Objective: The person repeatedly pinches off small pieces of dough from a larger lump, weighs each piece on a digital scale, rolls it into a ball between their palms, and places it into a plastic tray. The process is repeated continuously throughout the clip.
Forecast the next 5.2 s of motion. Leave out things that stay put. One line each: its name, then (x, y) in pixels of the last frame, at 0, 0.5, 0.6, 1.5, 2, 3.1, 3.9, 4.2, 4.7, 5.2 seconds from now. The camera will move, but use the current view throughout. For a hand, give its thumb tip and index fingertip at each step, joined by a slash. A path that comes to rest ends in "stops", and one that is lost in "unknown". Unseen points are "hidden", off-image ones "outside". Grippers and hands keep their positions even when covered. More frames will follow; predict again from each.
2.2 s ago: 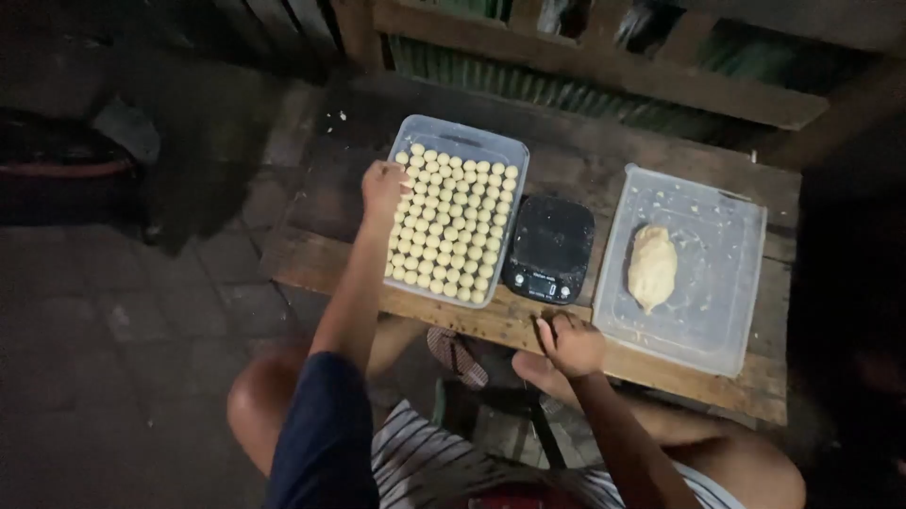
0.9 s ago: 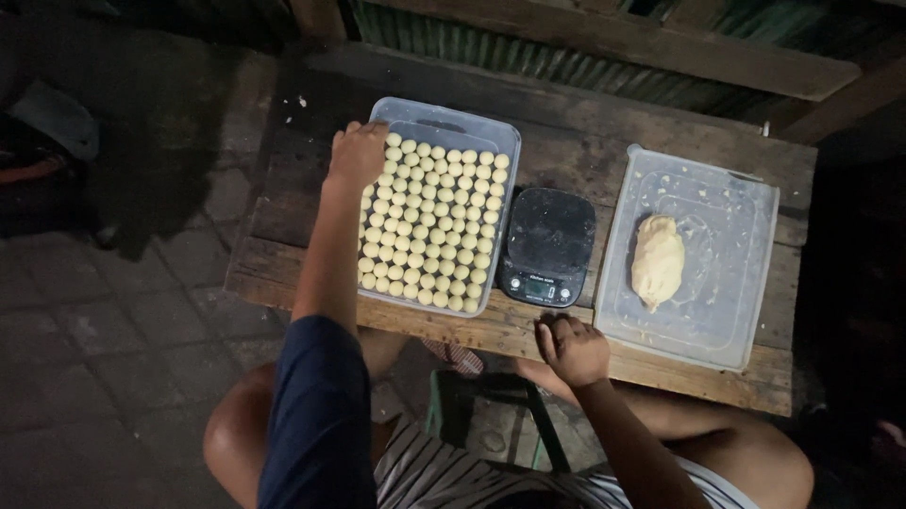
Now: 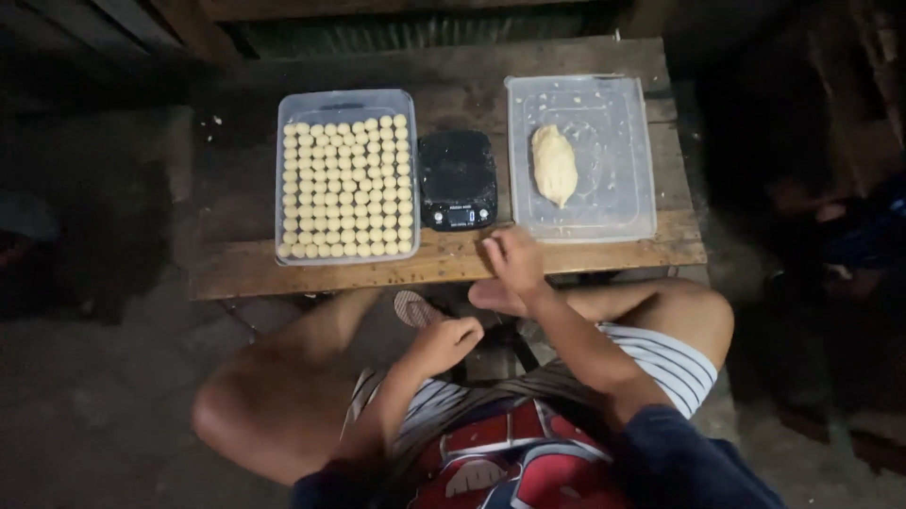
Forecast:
small dough portion: hidden hidden hidden hidden (545, 208) (460, 174) stops
tiny dough scrap: hidden hidden hidden hidden hidden hidden hidden hidden (560, 199) (471, 168)
left hand: (480, 334)/(480, 338) (528, 270)/(535, 251) (527, 266)/(537, 246) (531, 262)/(540, 242) (523, 288)/(530, 279) (476, 317)/(481, 295) (475, 329)/(484, 310) (476, 330)/(494, 298) (527, 286)/(533, 240) (498, 341)/(507, 308)
right hand: (484, 238)/(495, 237) (551, 194)/(569, 191) (556, 192)/(567, 191) (563, 194)/(568, 193) (543, 205)/(544, 207) (512, 205)/(520, 203) (512, 230)/(518, 220) (547, 210)/(567, 195) (557, 203)/(564, 205) (480, 167)/(479, 171)

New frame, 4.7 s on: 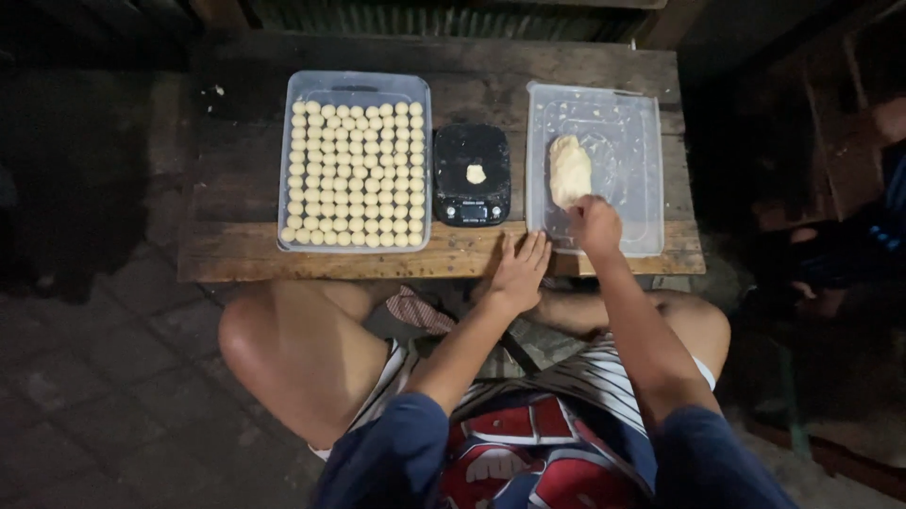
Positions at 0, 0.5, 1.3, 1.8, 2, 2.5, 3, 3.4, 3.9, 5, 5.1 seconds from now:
small dough portion: (476, 174) (476, 174) (476, 174) (476, 174) (476, 174) (476, 174) (476, 174) (483, 181) (479, 301) hidden hidden
tiny dough scrap: (573, 206) (492, 169) hidden hidden hidden hidden hidden hidden hidden hidden hidden
left hand: (541, 290)/(549, 246) (518, 345)/(525, 312) (479, 327)/(485, 301) (478, 324)/(477, 310) (485, 327)/(480, 310) (492, 188)/(477, 165) (485, 185)/(479, 164) (479, 184)/(479, 175) (488, 282)/(492, 301) (409, 376)/(394, 274) (408, 368)/(395, 267)
right hand: (571, 209)/(577, 213) (502, 169)/(500, 173) (575, 232)/(607, 215) (564, 246)/(593, 245) (568, 245)/(594, 243) (576, 228)/(609, 207) (577, 225)/(605, 209) (572, 223)/(598, 224) (571, 227)/(602, 212) (426, 325)/(426, 233) (423, 333)/(411, 239)

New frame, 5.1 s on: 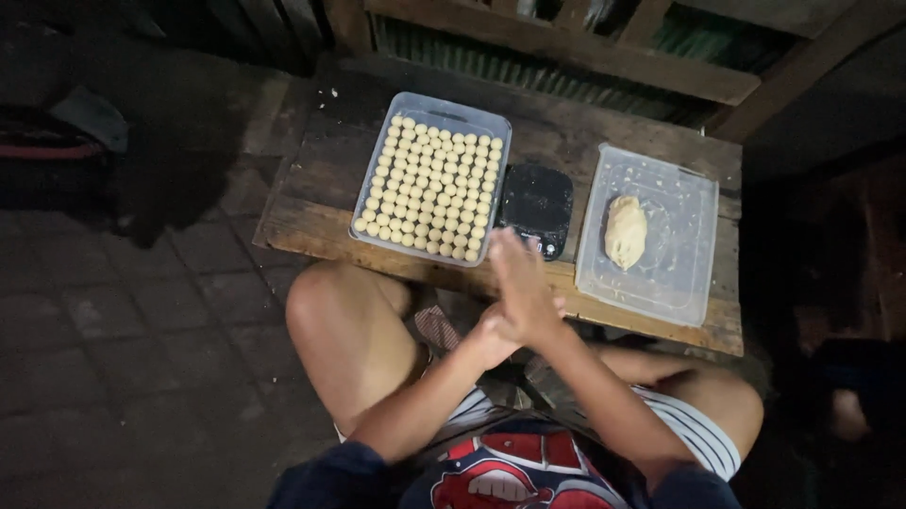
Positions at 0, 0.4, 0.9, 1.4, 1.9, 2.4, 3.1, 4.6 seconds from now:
small dough portion: hidden hidden hidden hidden hidden hidden (489, 279) (400, 108)
left hand: (461, 357)/(470, 264) (459, 347)/(478, 272) (467, 384)/(462, 301) (474, 324)/(497, 273) (523, 262)/(540, 262) (481, 361)/(484, 293) (488, 265)/(490, 266) (400, 111)/(395, 86)
right hand: (480, 330)/(490, 243) (488, 322)/(507, 235) (483, 341)/(485, 267) (498, 345)/(507, 269) (500, 314)/(509, 264) (511, 324)/(524, 264) (610, 275)/(642, 260) (611, 266)/(625, 256)

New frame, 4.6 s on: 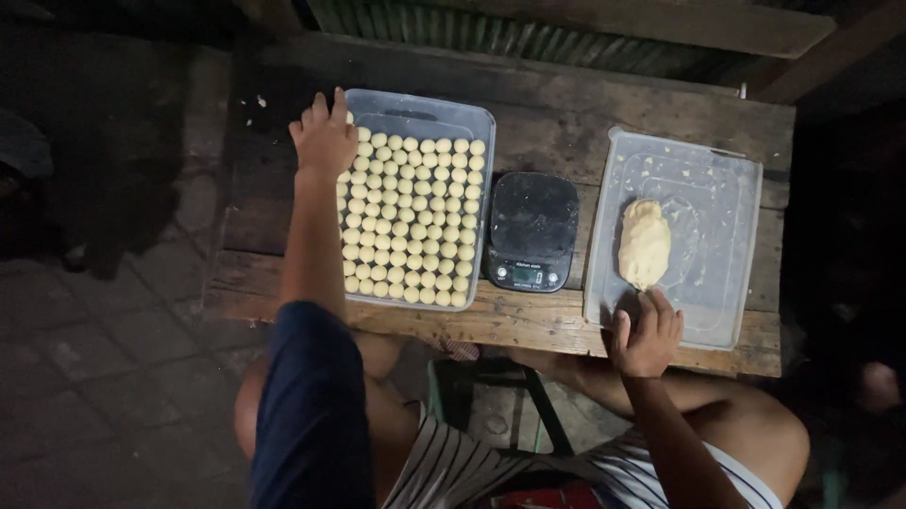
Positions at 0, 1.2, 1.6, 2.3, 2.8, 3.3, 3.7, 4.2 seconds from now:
small dough portion: hidden hidden hidden (635, 307) (537, 232) stops
left hand: (349, 124)/(337, 90) (613, 386)/(624, 343) (609, 406)/(621, 342) (599, 419)/(611, 358) (518, 415)/(515, 368) (521, 417)/(525, 373) (517, 420)/(522, 379) (529, 421)/(534, 376)
right hand: (624, 313)/(640, 296) (632, 288)/(659, 291) (635, 284)/(646, 282) (639, 313)/(638, 309) (537, 237)/(546, 232) (624, 300)/(667, 281) (625, 294)/(655, 283) (534, 249)/(542, 227)

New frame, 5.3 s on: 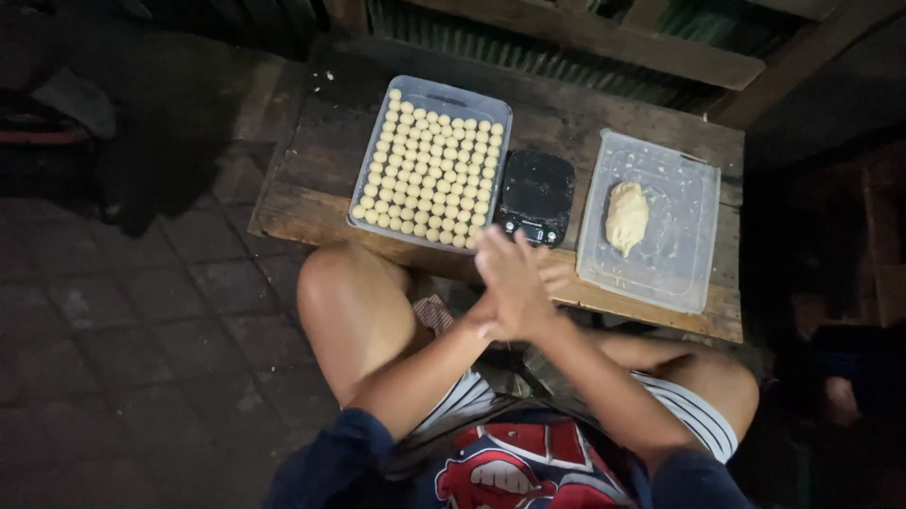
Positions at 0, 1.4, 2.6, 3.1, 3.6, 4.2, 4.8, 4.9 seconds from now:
small dough portion: hidden hidden hidden (487, 264) (432, 167) (404, 79) stops
left hand: (447, 288)/(464, 249) (520, 230)/(494, 225) (490, 301)/(494, 254) (476, 240)/(495, 246) (436, 165)/(433, 169) (406, 83)/(401, 74) (398, 94)/(388, 77) (417, 145)/(405, 128)
right hand: (497, 288)/(519, 208) (499, 278)/(512, 217) (501, 280)/(513, 221) (545, 246)/(552, 226) (515, 281)/(531, 270) (510, 266)/(526, 264) (517, 271)/(533, 267) (520, 271)/(536, 267)

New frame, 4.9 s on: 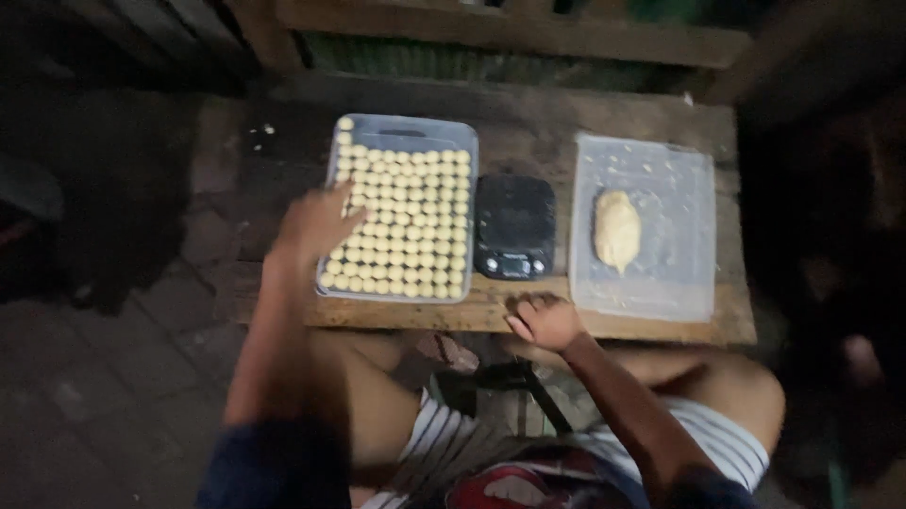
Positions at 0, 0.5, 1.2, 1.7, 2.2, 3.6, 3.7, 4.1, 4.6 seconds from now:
small dough portion: hidden hidden hidden hidden (626, 279) (516, 230) stops
left hand: (367, 211)/(351, 189) (507, 367)/(505, 351) (578, 329)/(591, 305) (577, 332)/(584, 306) (601, 356)/(596, 308) (511, 383)/(505, 348) (510, 387)/(504, 352) (509, 391)/(503, 358) (508, 392)/(501, 360)
right hand: (505, 319)/(523, 310) (584, 289)/(604, 289) (615, 262)/(627, 258) (608, 260)/(623, 260) (622, 280)/(627, 272) (580, 233)/(601, 224) (606, 251)/(636, 236) (619, 262)/(627, 261) (552, 249)/(564, 242)

